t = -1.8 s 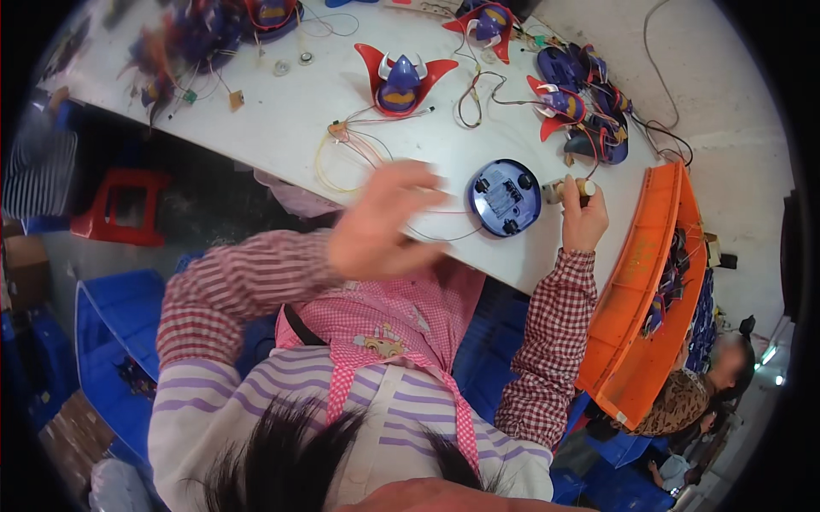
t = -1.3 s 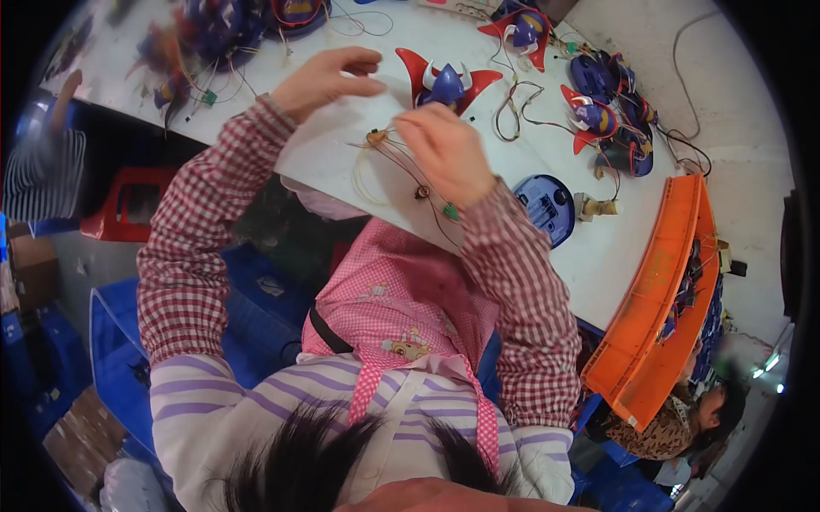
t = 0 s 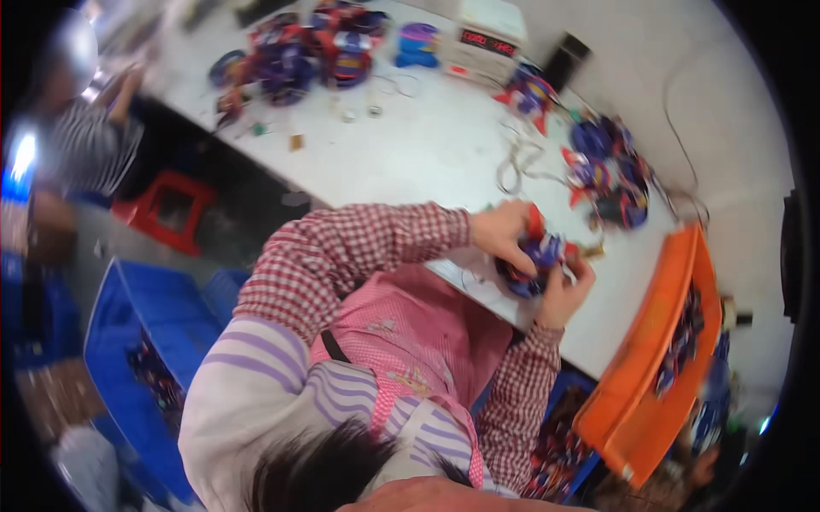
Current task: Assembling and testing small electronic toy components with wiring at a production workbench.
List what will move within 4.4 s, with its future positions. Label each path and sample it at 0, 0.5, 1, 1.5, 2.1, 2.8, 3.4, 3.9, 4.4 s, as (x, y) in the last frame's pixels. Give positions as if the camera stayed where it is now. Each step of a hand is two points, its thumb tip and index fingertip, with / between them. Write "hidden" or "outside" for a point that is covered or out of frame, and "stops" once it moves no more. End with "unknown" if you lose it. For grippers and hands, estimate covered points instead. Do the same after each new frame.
purple toy head with red collar: (543, 246) (289, 30) (225, 92) (223, 89) hidden hidden hidden hidden hidden
round purple toy base: (525, 271) (305, 47) hidden hidden hidden hidden hidden hidden hidden
purple toy head with red collar: (587, 174) (587, 174) (587, 174) (587, 174) (587, 174) (587, 174) (641, 226) (655, 268) (682, 340)
round purple toy base: (629, 209) (629, 209) (629, 209) (629, 209) (629, 219) (654, 264) (726, 324) (756, 378) hidden
purple toy head with red collar: (611, 209) (611, 209) (611, 209) (611, 209) (629, 208) (661, 155) (650, 130) (644, 108) (581, 145)
left hand: (526, 266)/(524, 241) (267, 44)/(283, 30) (205, 64)/(211, 68) (210, 46)/(203, 45) (611, 222)/(631, 207) (668, 174)/(657, 163) (664, 128)/(644, 130) (649, 92)/(649, 103) (576, 159)/(573, 136)
right hand: (557, 259)/(574, 253) (451, 201)/(459, 179) (461, 284)/(469, 272) (642, 262)/(642, 259) (632, 225)/(630, 228) (656, 283)/(651, 283) (709, 348)/(705, 346) (734, 400)/(729, 400) unknown

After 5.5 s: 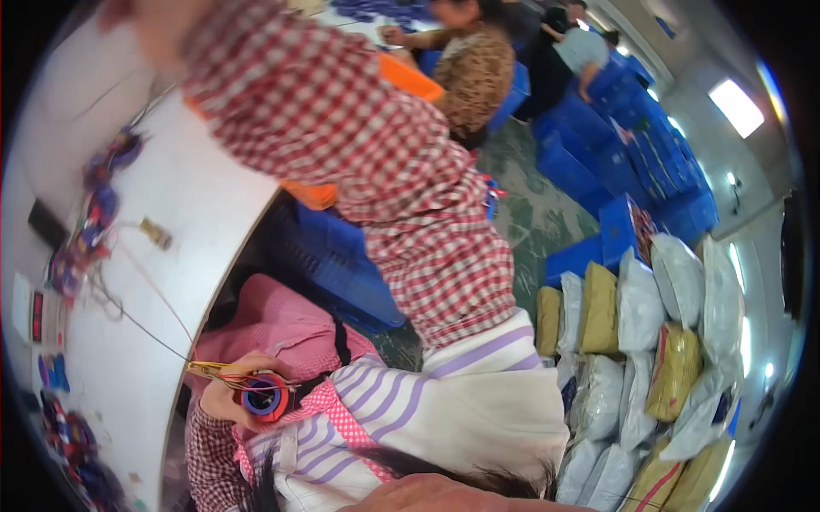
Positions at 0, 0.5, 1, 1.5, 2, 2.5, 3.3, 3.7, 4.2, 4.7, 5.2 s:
wired test plug with cream handle: (155, 233) (155, 233) (155, 233) (155, 233) (153, 231) (150, 230) (170, 264) (167, 264) (161, 277) stops
purple toy head with red collar: (263, 394) (111, 363) (106, 355) (99, 374) (99, 374) (99, 374) (99, 374) (99, 374) (99, 374) (103, 381) (97, 365)
round purple toy base: hidden (152, 217) (168, 269) (178, 265) (171, 268) (170, 266) (170, 270) (167, 279) stops
small circuit boards with wires: hidden (127, 330) (129, 335) (132, 342) (136, 349) (136, 349) (136, 349) (137, 355) (138, 362) (139, 369) (134, 356)
left hand: (273, 424)/(291, 369) (119, 369)/(102, 353) (115, 364)/(98, 338) (114, 316)/(102, 301) (153, 279)/(145, 270) (154, 266)/(155, 271) (155, 264)/(154, 272) (121, 303)/(116, 302) (109, 328)/(98, 313) (109, 407)/(98, 389) (87, 349)/(79, 341)

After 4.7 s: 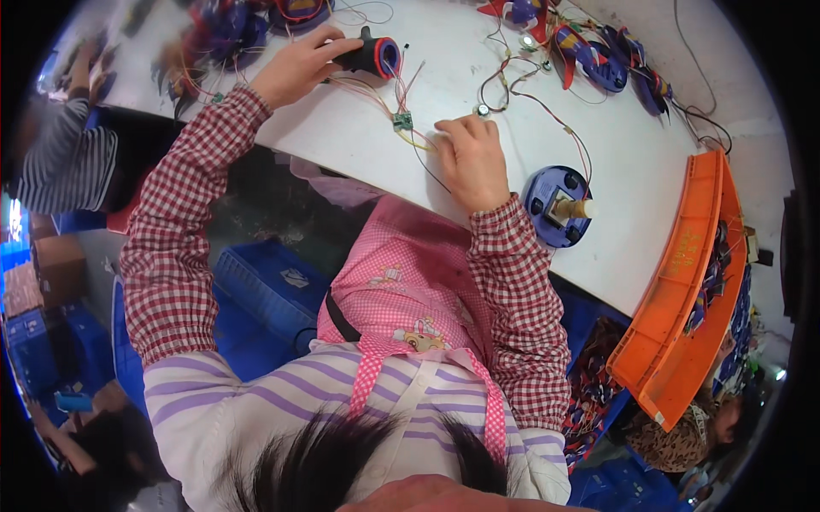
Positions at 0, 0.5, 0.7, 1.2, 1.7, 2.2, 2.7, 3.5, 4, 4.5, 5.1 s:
purple toy head with red collar: (369, 55) (402, 55) (435, 58) (446, 68) stops
small circuit boards with wires: (402, 120) (423, 116) (422, 117) (412, 131) (433, 138) (435, 138) (435, 140) stops
left hand: (330, 65)/(353, 45) (421, 33)/(429, 17) (466, 41)/(474, 33) (379, 4)/outside (383, 119)/(395, 110) (411, 213)/(421, 192) (402, 219)/(409, 198) (390, 225)/(393, 206) (392, 215)/(398, 200) (401, 210)/(404, 194) (406, 213)/(415, 196)
right hand: (440, 143)/(441, 124) (405, 189)/(413, 174) (408, 189)/(416, 174) (423, 186)/(428, 173) (434, 176)/(437, 160) (435, 200)/(427, 188) (418, 213)/(418, 198) (446, 142)/(455, 151) (443, 136)/(451, 139) (521, 220)/(522, 205) (513, 227)/(511, 217)

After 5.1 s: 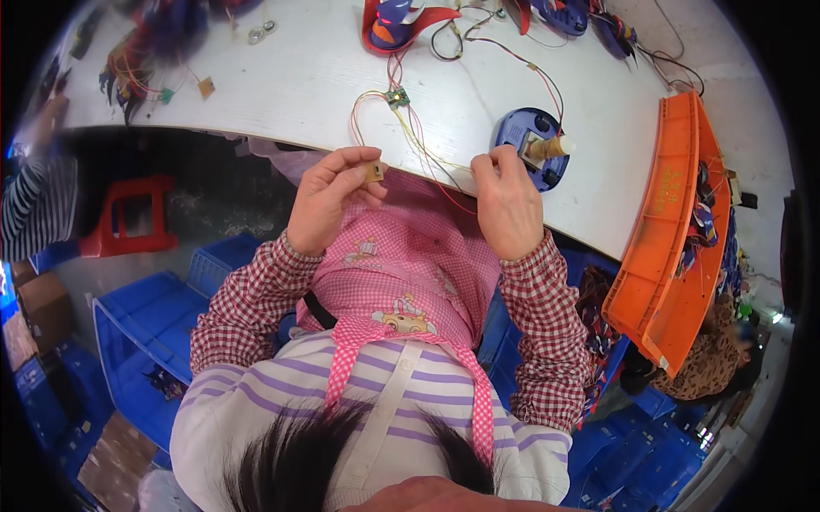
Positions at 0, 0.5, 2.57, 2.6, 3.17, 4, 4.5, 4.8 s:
wired test plug with cream handle: (546, 150) (546, 150) (546, 150) (546, 150) (536, 146) (599, 135) (590, 132) (590, 132)
small circuit boards with wires: (396, 97) (393, 98) (390, 99) (390, 98) (380, 101) stops
left hand: (369, 171)/(378, 152) (369, 174)/(376, 153) (376, 149)/(391, 140) (375, 148)/(391, 139) (508, 190)/(520, 107) (530, 180)/(521, 103) (391, 35)/(343, 7) (411, 41)/(387, 20)
right hand: (486, 174)/(482, 163) (441, 160)/(446, 155) (397, 162)/(396, 152) (396, 161)/(395, 151) (537, 169)/(568, 141) (608, 118)/(605, 118) (429, 135)/(437, 95) (379, 130)/(388, 93)

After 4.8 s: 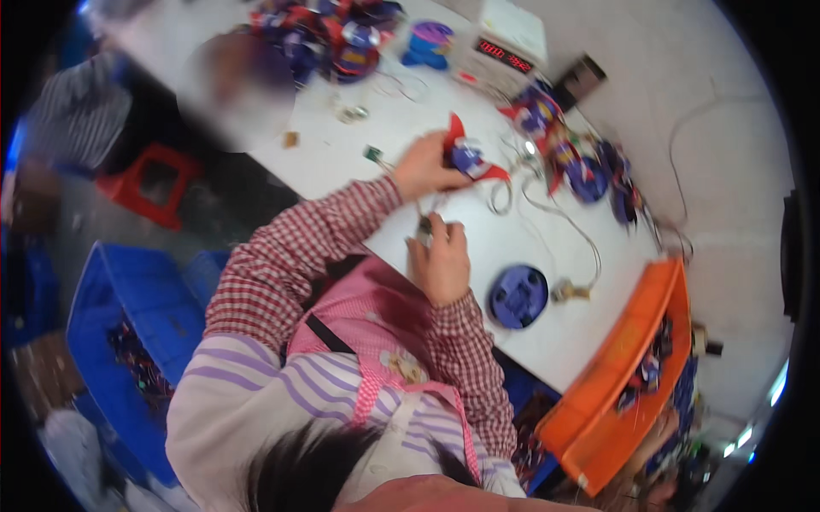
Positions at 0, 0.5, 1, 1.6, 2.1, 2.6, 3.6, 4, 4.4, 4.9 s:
purple toy head with red collar: (466, 156) (432, 164) (522, 287) (493, 244) (263, 21) hidden hidden hidden hidden hidden
round purple toy base: (518, 296) (518, 296) (514, 304) (476, 279) (271, 59) hidden hidden hidden hidden hidden
purple toy head with red collar: (627, 201) (627, 201) (627, 201) (627, 201) (627, 201) (627, 201) (628, 204) (628, 196) (602, 189) (547, 178)
round purple toy base: hidden hidden hidden hidden hidden (623, 209) (623, 209) (622, 211) (674, 262) (681, 297)
left hand: (468, 181)/(456, 151) (427, 183)/(423, 137) (510, 304)/(529, 261) (484, 275)/(489, 231) (247, 31)/(251, 15) outside (625, 208)/(638, 188) (623, 208)/(629, 187) (698, 183)/(693, 177) unknown
right hand: (415, 243)/(434, 217) (430, 241)/(437, 238) (526, 304)/(537, 289) (507, 268)/(522, 247) (450, 256)/(460, 237) (454, 259)/(459, 254) (611, 220)/(614, 218) (618, 220)/(617, 221) (661, 278)/(667, 283) (673, 339)/(683, 322)

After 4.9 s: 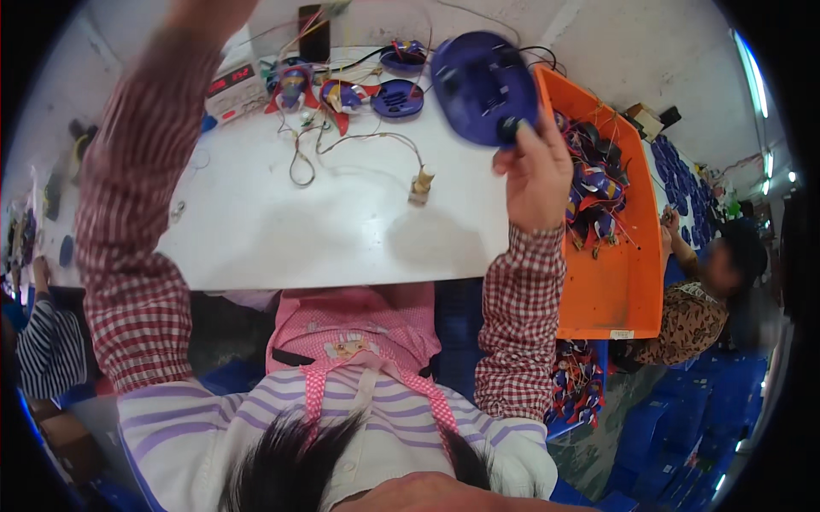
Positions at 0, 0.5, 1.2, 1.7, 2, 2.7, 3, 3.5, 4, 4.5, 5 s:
wired test plug with cream handle: (420, 187) (420, 187) (420, 187) (420, 187) (420, 187) (354, 216) (351, 222) (348, 222) (356, 232) (354, 229) (351, 222)
purple toy head with red collar: (325, 125) (228, 199) stops
round purple toy base: (484, 88) (328, 225) (341, 225) (344, 230) (354, 225) (347, 223) (347, 222) (345, 223) (344, 223) (348, 223) (341, 224)
left hand: outside (235, 222)/(217, 187) (222, 219)/(203, 208) (323, 211)/(317, 194) (338, 213)/(329, 211) (326, 209)/(323, 204) (327, 209)/(325, 204) (325, 210)/(326, 207) (326, 214)/(326, 211) (329, 219)/(327, 214) (253, 243)/(249, 228)
right hand: (534, 132)/(535, 107) (367, 228)/(365, 210) (372, 239)/(378, 223) (340, 198)/(324, 183) (415, 179)/(429, 161) (352, 224)/(357, 207) (350, 233)/(351, 215) (354, 232)/(349, 214) (359, 247)/(354, 231) (354, 234)/(353, 221) (362, 229)/(364, 210)

